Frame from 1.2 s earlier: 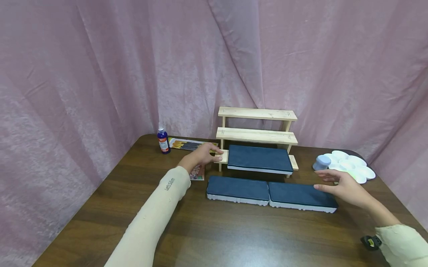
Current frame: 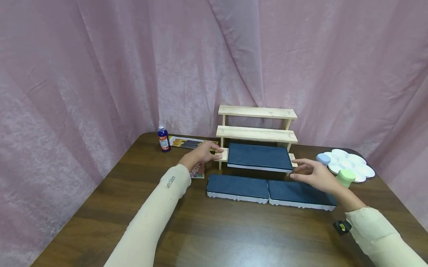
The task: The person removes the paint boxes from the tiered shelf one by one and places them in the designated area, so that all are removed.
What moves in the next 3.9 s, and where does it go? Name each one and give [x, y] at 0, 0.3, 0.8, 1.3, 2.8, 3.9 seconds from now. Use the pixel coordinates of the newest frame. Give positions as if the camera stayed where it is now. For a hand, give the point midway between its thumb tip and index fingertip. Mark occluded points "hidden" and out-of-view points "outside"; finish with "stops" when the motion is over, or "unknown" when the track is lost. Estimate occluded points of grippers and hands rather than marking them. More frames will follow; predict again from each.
dark blue lidded paint box: [259, 157] [259, 157] [259, 157] [259, 157] [265, 154] [264, 174]
right hand: [289, 168] [284, 166] [279, 166] [279, 166] [284, 164] [291, 186]

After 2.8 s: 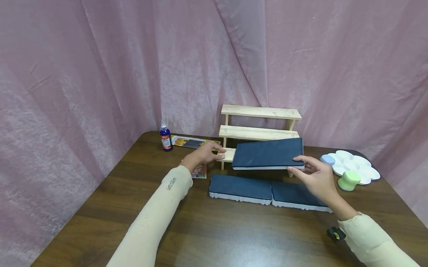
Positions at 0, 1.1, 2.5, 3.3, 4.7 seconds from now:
dark blue lidded paint box: [269, 154] [269, 175] [249, 209] [248, 211] [247, 222]
right hand: [289, 165] [296, 188] [276, 216] [277, 212] [271, 225]

